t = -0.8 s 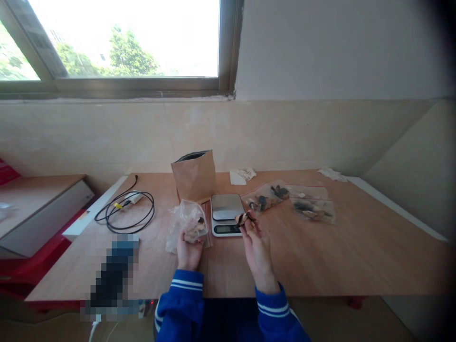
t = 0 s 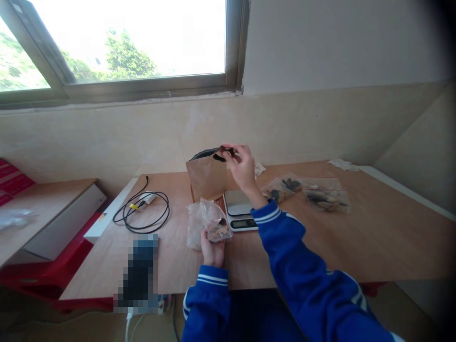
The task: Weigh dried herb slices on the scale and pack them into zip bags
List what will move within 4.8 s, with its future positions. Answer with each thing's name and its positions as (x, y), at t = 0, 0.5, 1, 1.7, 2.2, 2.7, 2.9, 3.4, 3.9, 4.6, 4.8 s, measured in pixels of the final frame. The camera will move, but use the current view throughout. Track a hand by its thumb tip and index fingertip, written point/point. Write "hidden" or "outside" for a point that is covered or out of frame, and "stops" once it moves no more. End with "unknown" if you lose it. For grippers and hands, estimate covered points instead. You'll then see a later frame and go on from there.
handful of dried herb slices: (226, 154) (205, 154) hidden hidden hidden hidden hidden hidden hidden hidden hidden
handful of dried herb slices: (219, 226) (220, 228) (220, 228) (219, 230) (225, 223) (226, 216) (228, 216) (229, 221) (225, 219) (222, 211) (218, 217)
left hand: (210, 225)/(215, 219) (210, 226)/(215, 220) (209, 226)/(215, 220) (209, 225)/(216, 220) (205, 226)/(214, 218) (219, 231)/(219, 224) (219, 227)/(218, 223) (216, 225)/(221, 222) (209, 225)/(215, 219) stops
right hand: (226, 154)/(223, 147) (202, 153)/(197, 152) (207, 157)/(206, 156) (220, 221)/(217, 225) (229, 232)/(220, 226) (225, 224)/(216, 217) (223, 223)/(216, 216) (223, 230)/(219, 221) (220, 222)/(217, 216) (217, 214)/(216, 209) (211, 221)/(210, 217)

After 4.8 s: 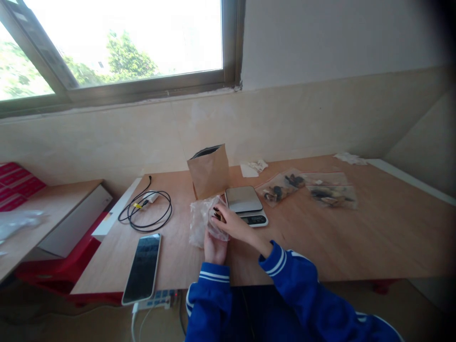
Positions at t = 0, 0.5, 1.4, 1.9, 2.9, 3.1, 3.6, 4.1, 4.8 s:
handful of dried herb slices: (219, 215) (218, 217) (221, 213) (221, 217) (208, 141) (206, 135) (213, 146) (211, 153) (209, 154)
left hand: (210, 223)/(215, 215) (209, 224)/(213, 218) (210, 225)/(214, 216) (205, 228)/(205, 218) stops
right hand: (212, 219)/(210, 215) (211, 223)/(213, 218) (214, 219)/(213, 212) (211, 221)/(213, 217) (203, 141)/(206, 139) (201, 137)/(203, 136) (206, 147)/(209, 145) (204, 153)/(208, 155) (203, 150)/(207, 156)

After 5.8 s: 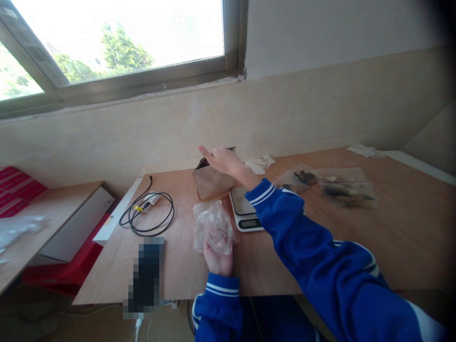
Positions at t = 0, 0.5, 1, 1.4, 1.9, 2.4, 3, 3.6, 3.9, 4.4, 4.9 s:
clear zip bag: (217, 230) (222, 229) (249, 229) (239, 222) (220, 228) stops
clear zip bag: (287, 186) (287, 186) (287, 186) (287, 186) (287, 186) (284, 189) (294, 205) (311, 240) (297, 254) (271, 238) (277, 241)
left hand: (210, 234)/(210, 223) (213, 231)/(217, 219) (229, 231)/(234, 230) (226, 231)/(222, 217) (204, 232)/(197, 216) (205, 233)/(206, 219) (219, 232)/(212, 219) (278, 237)/(267, 216) (276, 233)/(269, 239) (263, 229)/(259, 234) (273, 234)/(269, 246)
right hand: (199, 149)/(209, 166) (225, 196)/(225, 200) (268, 196)/(262, 207) (254, 227)/(250, 218) (268, 218)/(262, 215) (278, 210)/(275, 199) (289, 224)/(289, 222) (335, 221)/(328, 219) (319, 222)/(323, 217) (269, 242)/(268, 251) (274, 236)/(274, 249)

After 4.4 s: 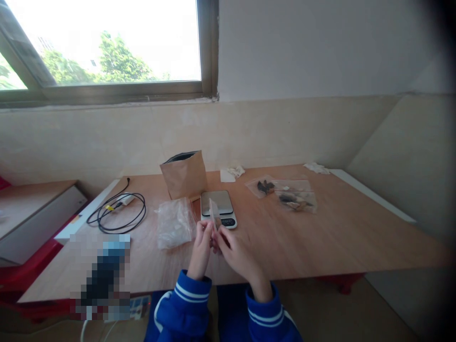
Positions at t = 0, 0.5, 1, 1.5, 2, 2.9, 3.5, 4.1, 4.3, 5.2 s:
clear zip bag: (214, 229) (219, 232) (226, 228) (229, 226) (216, 230) (222, 229) (221, 231) (211, 226) (209, 228) (206, 230)
handful of dried herb slices: hidden hidden (229, 231) (227, 223) (216, 231) (221, 239) (220, 242) (226, 226) (222, 226) (216, 236)
left hand: (213, 224)/(212, 230) (221, 230)/(220, 240) (205, 223)/(205, 238) (214, 227)/(230, 233) (209, 226)/(213, 222) (215, 231)/(216, 224) (212, 230)/(210, 227) (202, 226)/(208, 223) (201, 229)/(208, 223) (196, 228)/(204, 225)
right hand: (216, 235)/(216, 244) (221, 230)/(221, 241) (245, 221)/(246, 235) (248, 222)/(242, 232) (240, 224)/(231, 226) (219, 234)/(224, 219) (214, 241)/(217, 227) (221, 228)/(225, 220) (217, 229)/(221, 220) (207, 243)/(207, 230)

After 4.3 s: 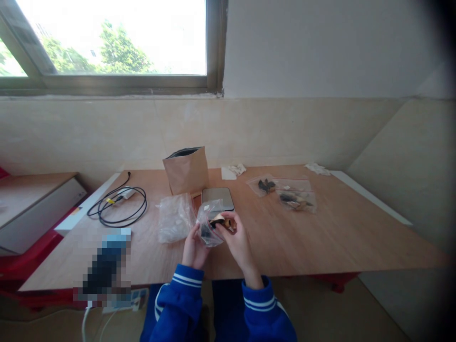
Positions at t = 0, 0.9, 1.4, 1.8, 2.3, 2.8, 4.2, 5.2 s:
clear zip bag: (210, 223) (207, 226) (200, 225) (186, 220) (181, 229) (179, 231) (175, 232) (184, 217)
handful of dried herb slices: (223, 222) (218, 232) (214, 221) (210, 182) (178, 141) (180, 153) hidden hidden
handful of dried herb slices: hidden hidden hidden (189, 217) (183, 226) (180, 227) hidden (186, 225)
left hand: (202, 224)/(209, 219) (197, 224)/(205, 221) (191, 222)/(198, 218) (177, 224)/(181, 214) (172, 230)/(172, 220) (172, 231)/(172, 222) unknown
right hand: (218, 224)/(222, 216) (208, 238)/(208, 226) (207, 223)/(211, 216) (207, 177)/(208, 177) (175, 147)/(174, 141) (175, 157)/(176, 149) (183, 230)/(176, 227) (183, 214)/(182, 219)

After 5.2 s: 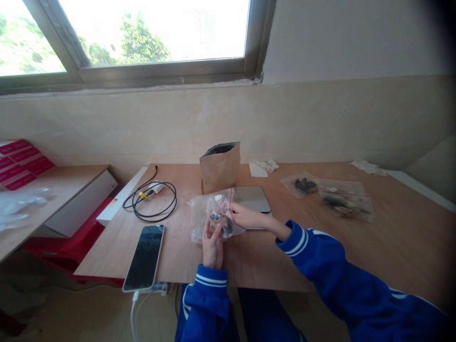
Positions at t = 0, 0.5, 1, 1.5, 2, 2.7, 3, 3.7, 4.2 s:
clear zip bag: (221, 216) (225, 216) (227, 215) (231, 218) (228, 216) (220, 211) stops
handful of dried herb slices: (223, 224) (229, 220) (228, 212) (230, 213) (232, 209) (232, 147) (218, 139) (227, 141) (218, 147)
left hand: (221, 224)/(216, 216) (219, 225)/(217, 221) (217, 224)/(213, 213) (220, 225)/(216, 219) (219, 225)/(213, 221) (209, 225)/(206, 217) stops
right hand: (221, 214)/(220, 218) (222, 226)/(218, 221) (225, 211)/(221, 209) (227, 223)/(221, 212) (224, 221)/(221, 213) (224, 147)/(228, 144) (213, 142)/(214, 138) (224, 147)/(222, 144) (211, 152)/(214, 148)

